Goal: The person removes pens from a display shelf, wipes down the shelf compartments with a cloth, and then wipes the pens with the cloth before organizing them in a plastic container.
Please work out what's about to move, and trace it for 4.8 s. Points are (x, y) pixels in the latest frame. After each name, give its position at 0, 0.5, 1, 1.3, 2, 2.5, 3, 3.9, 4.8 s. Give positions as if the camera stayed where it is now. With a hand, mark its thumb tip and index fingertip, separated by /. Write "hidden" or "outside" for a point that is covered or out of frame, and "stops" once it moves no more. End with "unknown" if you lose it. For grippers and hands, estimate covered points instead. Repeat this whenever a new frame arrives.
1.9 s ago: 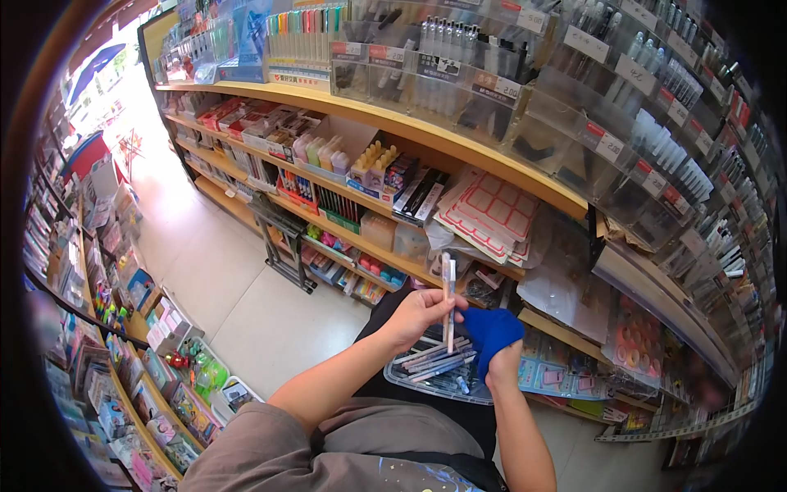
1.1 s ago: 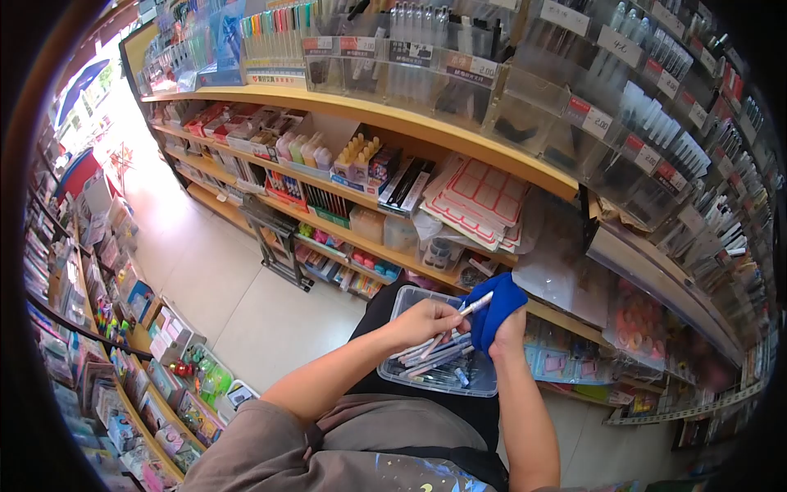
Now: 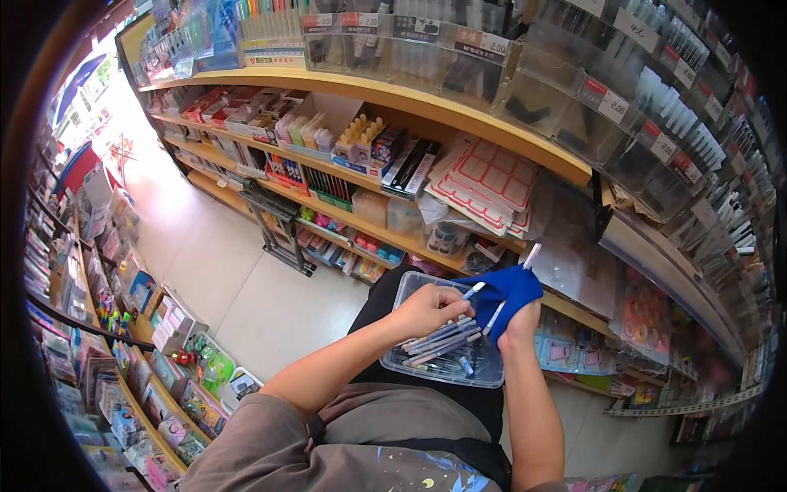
blue cloth: (507, 296) (512, 304) (475, 313) (478, 315) (476, 321) (476, 318) (478, 321) (477, 323) (475, 329)
pale pink pen: (512, 289) (513, 295) (434, 280) (436, 283) (439, 290) (441, 286) (442, 287) (445, 291) (450, 290)
blue pen with white cap: (453, 305) (460, 293) (429, 262) (427, 265) (437, 274) (429, 272) (431, 273) (433, 273) (449, 283)
left hand: (468, 306)/(468, 317) (467, 304)/(470, 306) (428, 261)/(443, 263) (419, 254)/(437, 256) (431, 264)/(445, 271) (420, 257)/(439, 261) (430, 262)/(443, 266) (434, 267)/(445, 269) (450, 290)/(457, 289)
right hand: (520, 272)/(506, 275) (516, 281)/(506, 292) (452, 322)/(447, 318) (462, 336)/(457, 328) (455, 350)/(452, 344) (461, 343)/(458, 340) (458, 345)/(455, 338) (461, 333)/(460, 323) (462, 331)/(457, 327)

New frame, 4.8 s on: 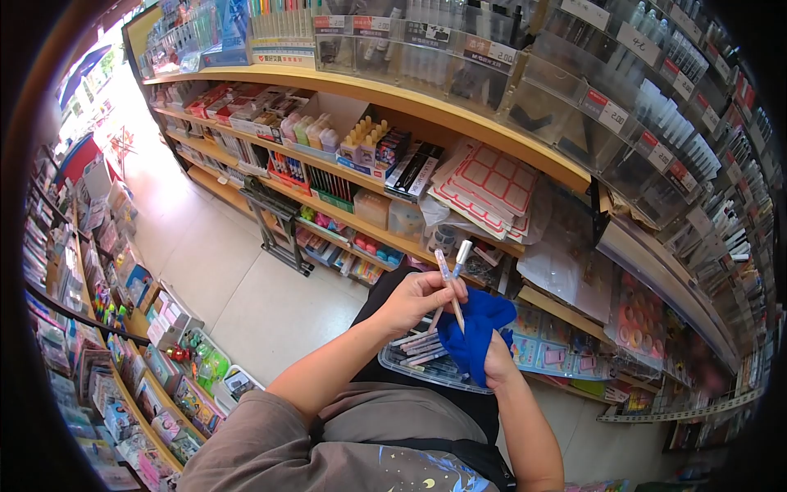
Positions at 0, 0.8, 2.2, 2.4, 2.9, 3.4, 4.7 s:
blue cloth: (475, 328) (490, 323) (476, 336) stops
pale pink pen: (451, 290) (439, 306) (466, 314) (489, 302) (532, 261) (658, 38) (535, 49)
blue pen with white cap: (450, 283) (457, 302) (471, 321) (492, 310) (530, 276) (660, 54) (548, 55)
left hand: (451, 290)/(458, 290) (448, 291)/(448, 309) (467, 329)/(471, 333) (466, 329)/(469, 333) (460, 317)/(460, 328) (461, 327)/(463, 332) (458, 332)/(459, 334)
right hand: (461, 330)/(456, 326) (493, 305)/(483, 300) (489, 306)/(485, 297) (520, 288)/(516, 280) (573, 250)/(578, 236) (711, 52)/(713, 47) (548, 11)/(555, 16)

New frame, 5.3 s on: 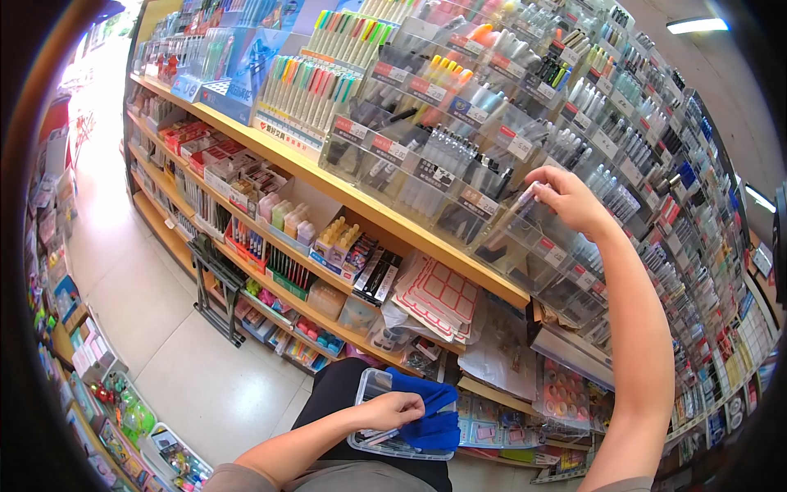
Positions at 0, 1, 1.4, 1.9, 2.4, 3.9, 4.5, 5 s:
blue cloth: (430, 413) (430, 413) (432, 399) (455, 402) (468, 402) (477, 385) (465, 398) (465, 398)
bunch of blue and white pens: (378, 437) (378, 437) (378, 437) (402, 419) (400, 421) (410, 370) (418, 375) (429, 390)
right hand: (533, 189)/(530, 185) (533, 235)/(548, 217) (410, 432)/(412, 423) (477, 391)/(470, 385) (479, 398)/(475, 391) (433, 412)/(433, 399) (412, 432)/(408, 430) (468, 387)/(465, 378)

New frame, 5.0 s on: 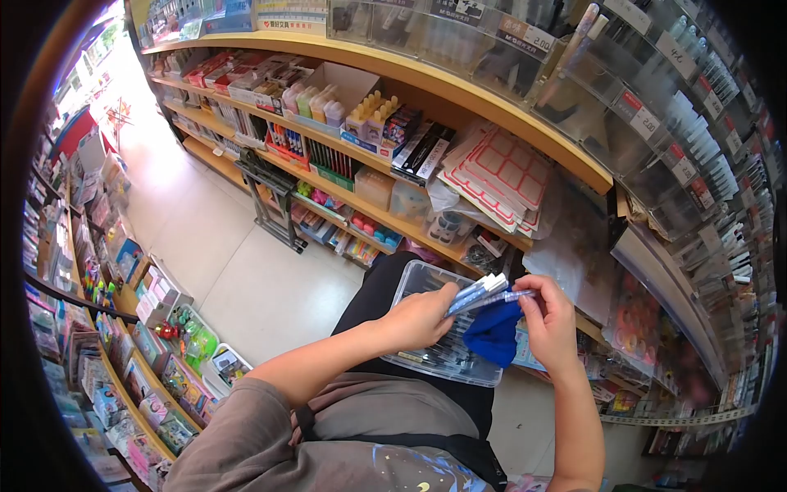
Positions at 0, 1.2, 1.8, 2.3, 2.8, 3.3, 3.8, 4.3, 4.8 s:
blue cloth: (493, 332) (493, 332) (498, 335) (520, 315) (511, 300) (514, 317) (519, 304) (553, 287) (541, 285)
bunch of blue and white pens: (475, 296) (473, 320) (477, 292) (475, 282) (460, 267) (471, 286) (471, 311) (485, 304) (470, 308)
left hand: (453, 318)/(449, 301) (443, 335)/(442, 320) (468, 322)/(470, 307) (472, 312)/(474, 296) (464, 295)/(460, 284) (465, 318)/(463, 306) (471, 343)/(468, 338) (461, 286)/(476, 309) (458, 289)/(469, 307)
right hand: (522, 298)/(519, 285) (485, 315)/(484, 304) (493, 324)/(500, 315) (546, 301)/(542, 302) (507, 282)/(511, 270) (483, 287)/(472, 287) (486, 288)/(484, 273) (528, 270)/(528, 265) (509, 266)/(509, 266)

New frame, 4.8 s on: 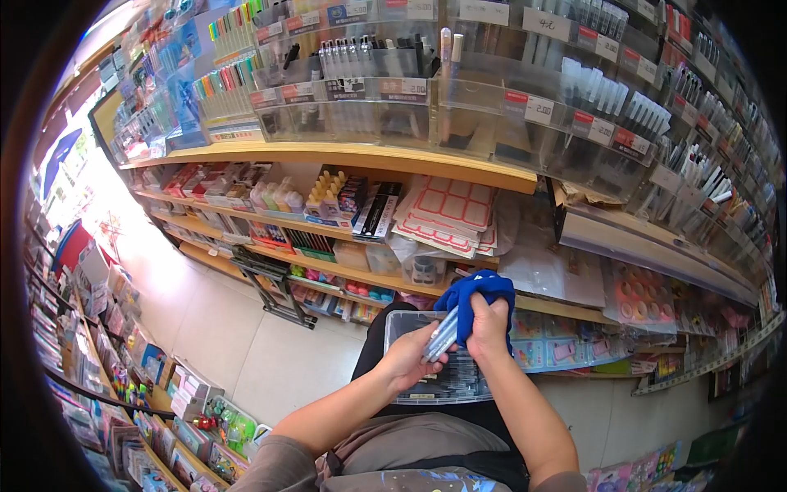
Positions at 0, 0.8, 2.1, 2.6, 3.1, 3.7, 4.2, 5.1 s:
blue cloth: (475, 299) (480, 291) (457, 313) (465, 305) (504, 331) (474, 342) (472, 337) (434, 336)
bunch of blue and white pens: (444, 336) (454, 324) (429, 315) (433, 320) (471, 359) (427, 322) (418, 316) (350, 287)
left hand: (434, 322)/(449, 335) (458, 346)/(453, 350) (436, 337)/(437, 346) (442, 343)/(441, 351) (455, 378)/(456, 374) (421, 348)/(429, 340) (418, 338)/(426, 336) (353, 301)/(356, 309)
right hand: (467, 289)/(467, 289) (489, 264)/(472, 272) (440, 315)/(441, 296) (460, 298)/(458, 288) (545, 314)/(515, 312) (486, 336)/(478, 335) (480, 355)/(487, 326) (446, 354)/(449, 343)

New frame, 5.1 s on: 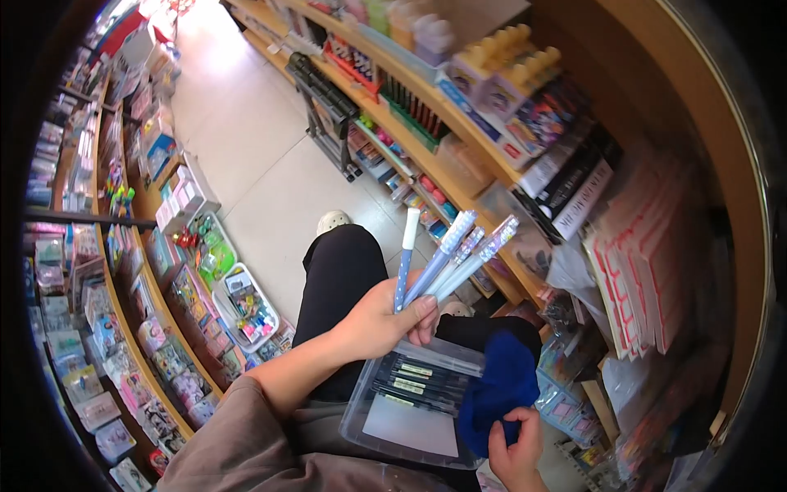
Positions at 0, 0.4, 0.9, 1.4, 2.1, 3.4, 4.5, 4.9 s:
blue cloth: (499, 391) (442, 292) (446, 325) (574, 429) (612, 401) hidden hidden hidden
bunch of blue and white pens: (445, 264) (367, 256) (387, 303) (378, 273) (327, 243) (224, 235) (242, 227) (244, 224)
clear plastic container: (417, 400) (417, 400) (368, 352) (385, 325) (357, 291) (297, 229) (329, 250) (335, 249)
left hand: (436, 298)/(433, 310) (351, 284)/(351, 281) (371, 347)/(372, 323) (372, 314)/(375, 302) (344, 279)/(347, 267) (241, 240)/(248, 251) (257, 236)/(261, 251) (259, 234)/(263, 251)
right hand: (495, 424)/(508, 417) (458, 333)/(464, 313) (475, 364)/(486, 352) unknown

